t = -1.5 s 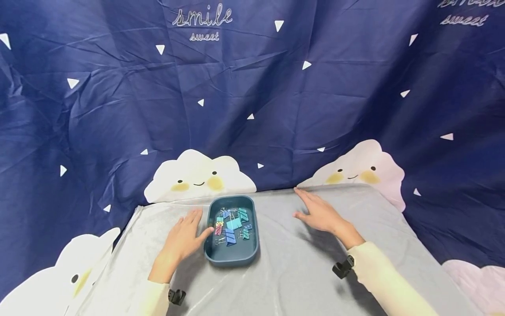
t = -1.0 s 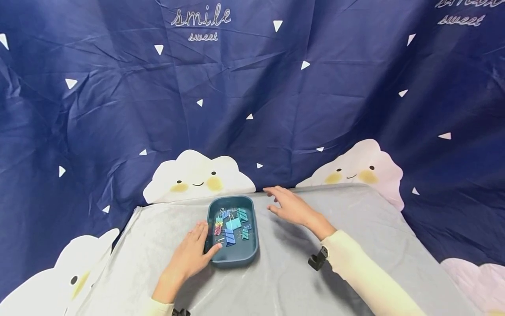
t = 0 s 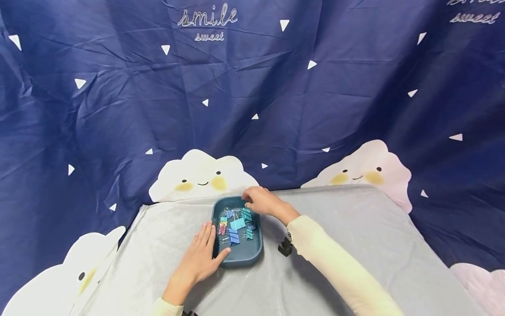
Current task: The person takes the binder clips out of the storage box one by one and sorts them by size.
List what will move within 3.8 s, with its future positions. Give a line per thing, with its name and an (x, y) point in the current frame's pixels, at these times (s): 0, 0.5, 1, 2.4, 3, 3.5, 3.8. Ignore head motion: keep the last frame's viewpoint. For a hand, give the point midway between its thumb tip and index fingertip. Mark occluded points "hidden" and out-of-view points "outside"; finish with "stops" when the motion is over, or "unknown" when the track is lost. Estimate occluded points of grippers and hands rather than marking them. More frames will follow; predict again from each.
large teal binder clip: (247, 215) hidden hidden (243, 222) (245, 218) (254, 211) (261, 208)
right hand: (249, 202) (247, 210) (248, 213) (249, 218) (252, 213) (261, 206) (268, 204)

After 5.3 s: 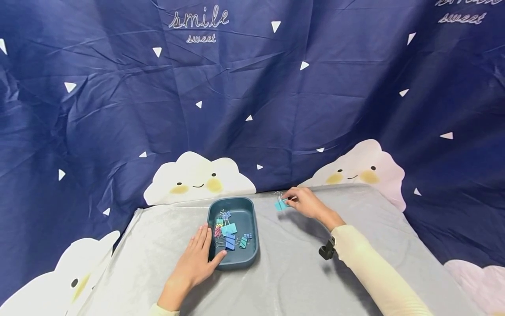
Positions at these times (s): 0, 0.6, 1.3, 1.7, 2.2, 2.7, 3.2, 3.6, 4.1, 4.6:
right hand: (289, 200) (289, 203) (291, 206) (292, 207) (293, 207) (291, 201) (278, 199) (263, 205) (240, 215) (226, 224)

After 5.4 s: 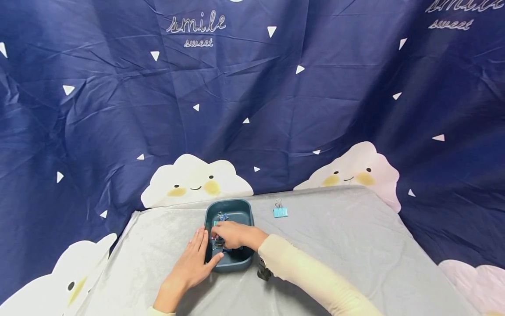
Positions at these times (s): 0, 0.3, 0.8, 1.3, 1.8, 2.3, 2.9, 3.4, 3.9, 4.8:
large blue binder clip: (224, 247) (223, 249) (219, 245) (220, 244) (221, 242) (222, 237) (233, 226) (251, 217) (269, 212) (297, 204)
right hand: (225, 241) (227, 241) (227, 243) (228, 239) (226, 237) (229, 232) (241, 221) (259, 213) (277, 208) (307, 200)

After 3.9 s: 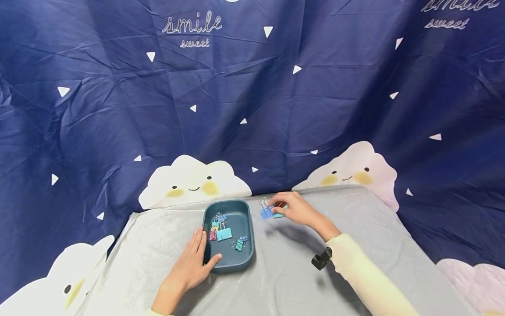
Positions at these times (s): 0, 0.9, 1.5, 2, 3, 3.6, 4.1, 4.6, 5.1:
large blue binder clip: (267, 212) (295, 204) (298, 205) (298, 207) stops
right hand: (275, 209) (305, 200) (309, 201) (309, 204) (308, 205) (306, 201) (291, 201) (269, 206) (248, 212)

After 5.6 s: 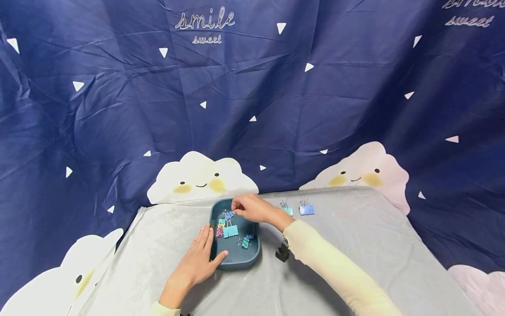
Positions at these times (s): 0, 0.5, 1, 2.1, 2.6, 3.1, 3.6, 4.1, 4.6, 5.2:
large teal binder clip: (230, 231) (230, 231) (229, 233) (229, 229) (231, 226) (235, 222) (242, 215) (252, 210) (265, 206) (285, 205)
right hand: (239, 212) (234, 217) (235, 228) (234, 228) (236, 224) (241, 218) (248, 211) (259, 205) (271, 203) (293, 202)

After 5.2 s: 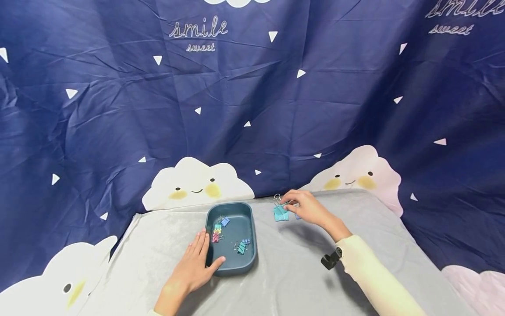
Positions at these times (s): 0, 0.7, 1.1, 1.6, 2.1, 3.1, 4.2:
large teal binder clip: (280, 209) (300, 208) (310, 207) (320, 207) (321, 208) stops
right hand: (288, 205) (309, 205) (320, 203) (330, 202) (331, 203) (330, 207) (329, 200)

